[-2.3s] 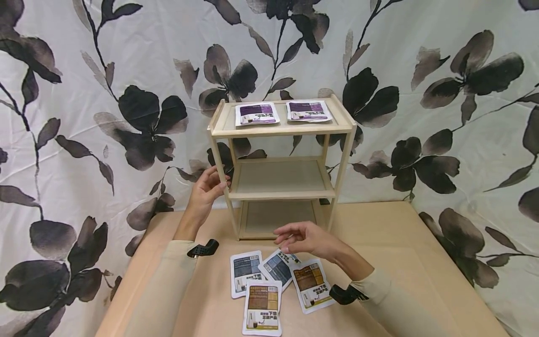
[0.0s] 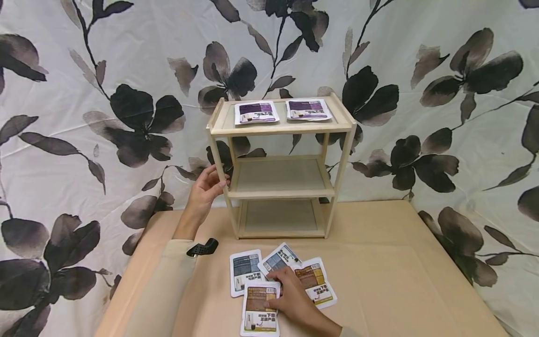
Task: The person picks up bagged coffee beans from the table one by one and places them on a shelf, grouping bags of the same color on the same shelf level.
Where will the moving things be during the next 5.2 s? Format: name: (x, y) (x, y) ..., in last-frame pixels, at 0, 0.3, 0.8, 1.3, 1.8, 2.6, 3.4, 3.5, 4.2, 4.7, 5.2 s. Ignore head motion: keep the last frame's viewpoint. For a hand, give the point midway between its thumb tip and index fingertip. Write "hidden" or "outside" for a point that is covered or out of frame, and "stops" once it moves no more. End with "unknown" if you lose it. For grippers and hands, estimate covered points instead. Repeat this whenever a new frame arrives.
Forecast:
brown and yellow coffee bag: (260, 309) (261, 308) (261, 307) (262, 308) (262, 304) (265, 284) (275, 248) (277, 245) (284, 217) (289, 196) (289, 182)
right hand: (271, 291) (268, 291) (267, 292) (269, 295) (270, 292) (276, 274) (290, 240) (291, 237) (298, 209) (304, 188) (305, 174)

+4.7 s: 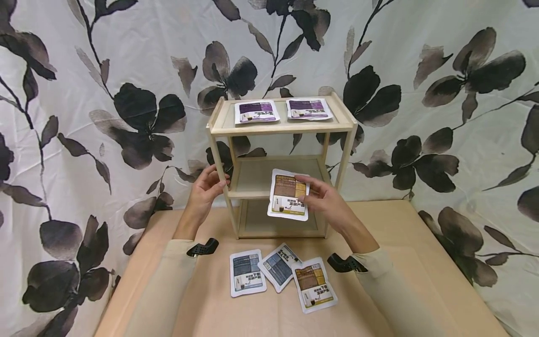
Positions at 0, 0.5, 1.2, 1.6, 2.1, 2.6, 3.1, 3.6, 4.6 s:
brown and yellow coffee bag: (289, 196) (289, 182) (290, 173) (291, 171) (292, 170) (297, 169) stops
right hand: (304, 188) (306, 173) (304, 163) (305, 159) (306, 164) (312, 163) (313, 165) (308, 174) (301, 218)

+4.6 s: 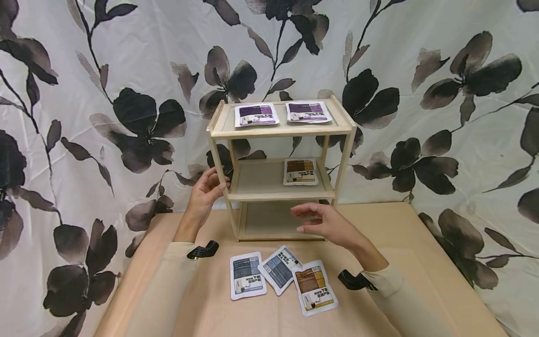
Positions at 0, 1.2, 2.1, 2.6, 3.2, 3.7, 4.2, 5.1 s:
brown and yellow coffee bag: (314, 288) (314, 288) (313, 290) (314, 292) (312, 284) (312, 284) (309, 273) (300, 252)
right hand: (302, 221) (316, 258) (316, 269) (318, 279) (314, 271) (315, 274) (314, 264) (310, 243)

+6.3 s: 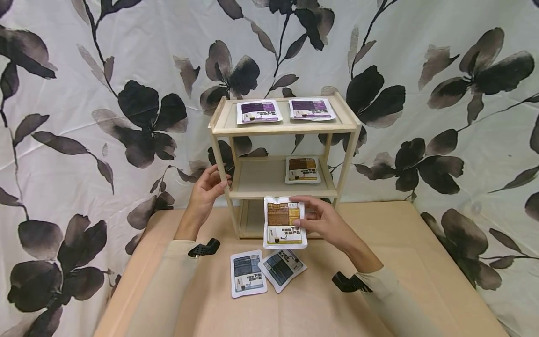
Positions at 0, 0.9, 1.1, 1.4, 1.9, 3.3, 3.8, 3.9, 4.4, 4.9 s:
brown and yellow coffee bag: (285, 223) (278, 201) (278, 195) (275, 187) (271, 177) (264, 170) stops
right hand: (298, 211) (293, 188) (292, 184) (289, 177) (283, 167) (278, 159) (282, 160) (281, 161) (281, 183) (277, 214)

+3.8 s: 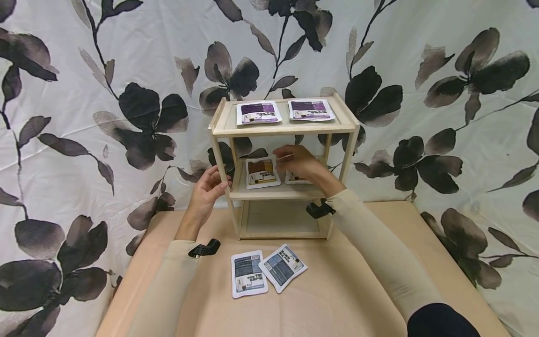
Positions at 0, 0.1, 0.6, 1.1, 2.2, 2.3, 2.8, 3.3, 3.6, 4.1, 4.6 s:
blue-gray coffee bag: (283, 269) (283, 269) (283, 269) (283, 269) (283, 269) (283, 267) (288, 273) (293, 272) (293, 274) (293, 267) (289, 276)
right hand: (281, 160) (281, 162) (281, 183) (278, 214) (281, 249) (283, 251) (288, 262) (296, 265) (298, 267) (299, 259) (298, 271)

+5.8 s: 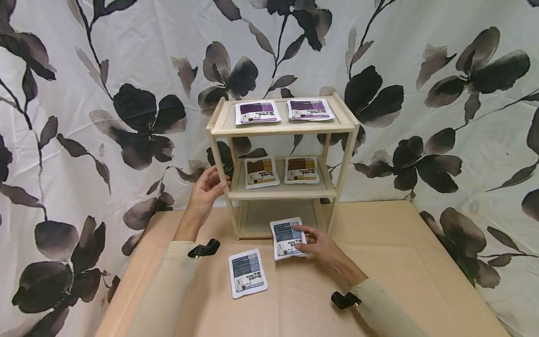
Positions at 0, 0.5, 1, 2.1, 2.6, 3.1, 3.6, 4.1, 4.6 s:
blue-gray coffee bag: (289, 239) (291, 223) (293, 216) stops
right hand: (302, 238) (302, 224) (305, 214) (311, 215) (311, 215) (302, 222) (288, 232) (273, 245) (264, 253)

